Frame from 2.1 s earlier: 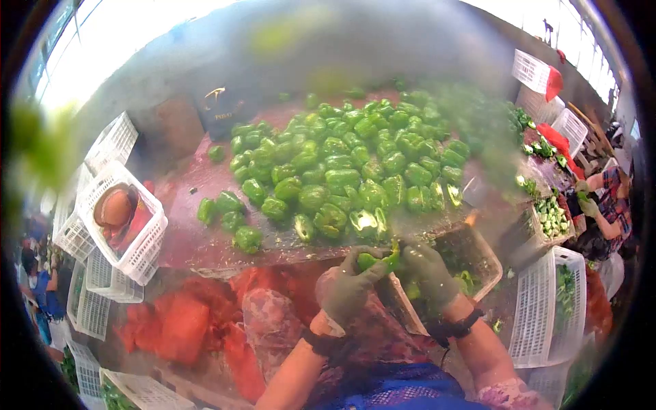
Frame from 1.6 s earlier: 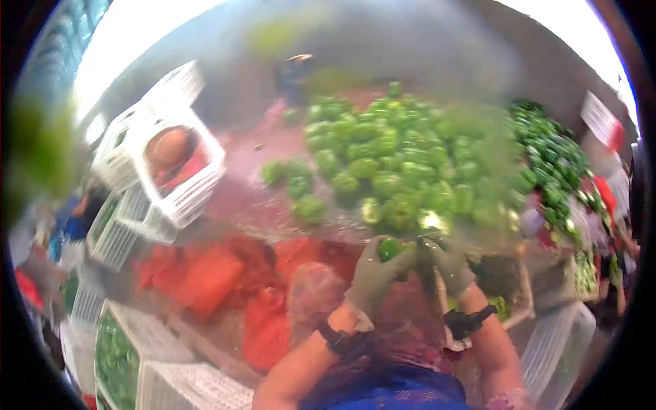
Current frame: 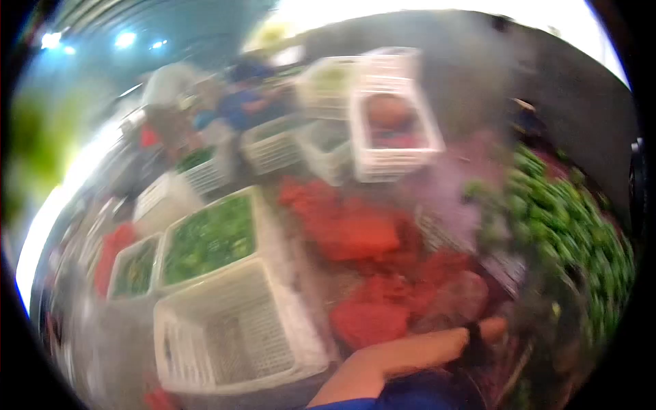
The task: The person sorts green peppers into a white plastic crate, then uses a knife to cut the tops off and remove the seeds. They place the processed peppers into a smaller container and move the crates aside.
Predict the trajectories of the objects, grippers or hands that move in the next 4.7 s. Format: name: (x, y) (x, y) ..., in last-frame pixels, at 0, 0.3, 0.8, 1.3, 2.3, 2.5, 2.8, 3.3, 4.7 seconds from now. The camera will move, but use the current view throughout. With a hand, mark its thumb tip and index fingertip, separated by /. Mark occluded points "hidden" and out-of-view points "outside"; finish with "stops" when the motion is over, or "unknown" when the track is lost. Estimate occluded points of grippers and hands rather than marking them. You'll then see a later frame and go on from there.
green pepper half: hidden (544, 293) (541, 332) (527, 354) (538, 347) (547, 336) (515, 256) hidden hidden
left hand: (542, 291)/(544, 274) (558, 290)/(566, 291) (564, 314)/(567, 323) (551, 336)/(554, 340) (563, 323)/(565, 326) (573, 325)/(574, 318) (532, 240)/(529, 238) (282, 232)/(272, 229) (554, 348)/(552, 347)
right hand: (564, 293)/(563, 278) (574, 305)/(572, 291) (556, 346)/(561, 329) (534, 364)/(543, 350) (554, 369)/(562, 365) (563, 342)/(567, 337) (560, 326)/(564, 315) (550, 334)/(559, 321) (527, 372)/(542, 353)

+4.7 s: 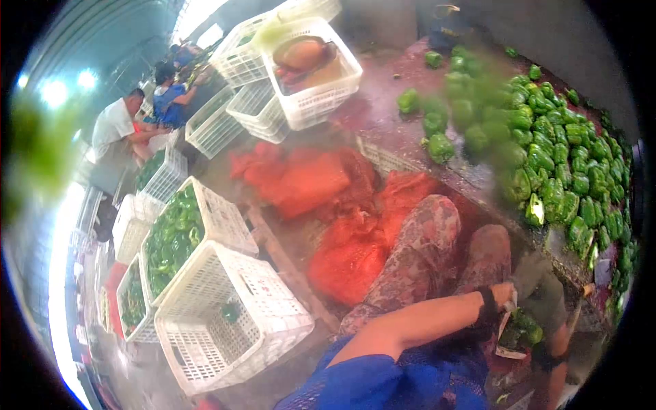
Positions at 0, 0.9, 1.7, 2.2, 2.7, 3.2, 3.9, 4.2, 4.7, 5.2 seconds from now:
green pepper half: (535, 211) (535, 211) hidden hidden (499, 229) (505, 248) (512, 262) (502, 246) (483, 219) (409, 213)
left hand: (549, 265)/(548, 264) (538, 211)/(544, 209) (190, 224)/(175, 223) (483, 216)/(483, 191) (493, 202)/(501, 200) (508, 219)/(513, 218) (522, 239)/(525, 236) (525, 234)/(525, 230) (477, 195)/(484, 190) (414, 177)/(437, 173)
right hand: (520, 301)/(533, 276) (553, 280)/(564, 269) (537, 223)/(538, 214) (538, 219)/(549, 196) (482, 254)/(489, 219) (484, 275)/(491, 237) (499, 285)/(508, 253) (503, 279)/(512, 249) (565, 267)/(578, 254) (442, 259)/(447, 235)

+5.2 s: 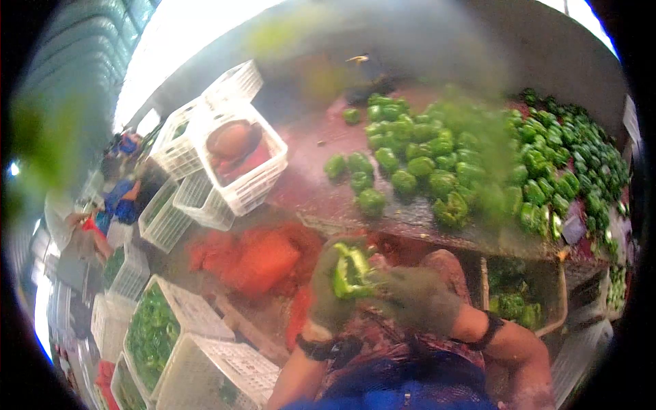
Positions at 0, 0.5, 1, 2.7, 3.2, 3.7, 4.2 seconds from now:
green pepper half: hidden (446, 211) (452, 226) (525, 252) (517, 252) (524, 254) (527, 266)
green pepper half: hidden (459, 205) (459, 211) (482, 227) stops
left hand: (332, 250)/(353, 240) (176, 313)/(173, 312) (252, 271)/(243, 263) (461, 216)/(462, 218) (486, 225)/(488, 223) (527, 258)/(522, 248) (524, 278)/(523, 261)
right hand: (379, 306)/(376, 286) (456, 219)/(460, 210) (464, 232)/(462, 228) (530, 263)/(524, 257) (530, 260)/(520, 253) (522, 277)/(522, 267) (537, 270)/(536, 257)

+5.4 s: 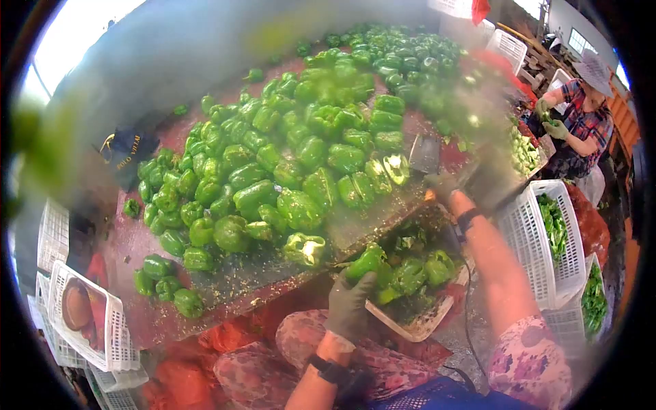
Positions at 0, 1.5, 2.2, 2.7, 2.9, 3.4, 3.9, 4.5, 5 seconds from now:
green pepper half: (365, 263) (366, 273) (377, 278) (369, 275) (368, 265) (382, 273) (390, 289) (372, 283) (169, 402)
cleaver with wooden handle: (425, 160) (405, 305) (427, 292) (446, 193) (428, 156) (420, 167) stops
left hand: (373, 274)/(369, 262) (372, 283)/(360, 273) (382, 288)/(373, 272) (375, 282)/(364, 265) (378, 281)/(363, 266) (380, 289)/(386, 282) (380, 297)/(381, 290) (357, 289)/(353, 280) outside/(157, 405)
right hand: (426, 185)/(430, 178) (433, 323)/(424, 299) (452, 320)/(447, 298) (453, 218)/(457, 194) (433, 186)/(435, 172) (391, 280)/(381, 263) (395, 293)/(392, 275) (399, 276)/(389, 257) (319, 265)/(303, 253)

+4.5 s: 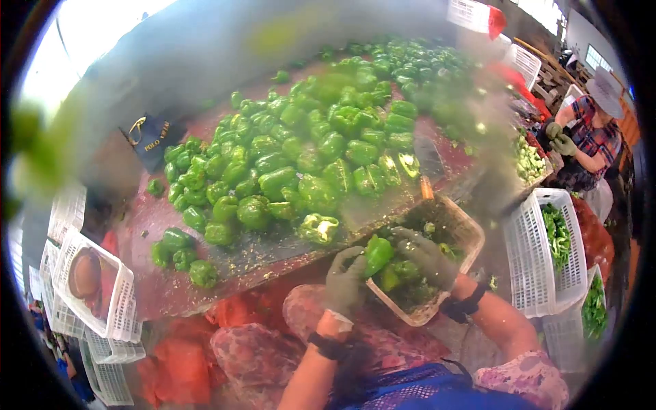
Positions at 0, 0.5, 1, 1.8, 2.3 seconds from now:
green pepper half: (377, 254) (170, 352) hidden hidden hidden
green pepper half: (319, 229) (316, 229) (332, 223) (368, 267) (365, 273)
left hand: (364, 258)/(361, 251) (165, 364)/(156, 354) outside (361, 257)/(368, 247) (358, 253)/(362, 243)
right hand: (401, 247)/(394, 233) (332, 239)/(319, 227) (338, 231)/(333, 219) (374, 279)/(366, 265) (401, 255)/(409, 236)

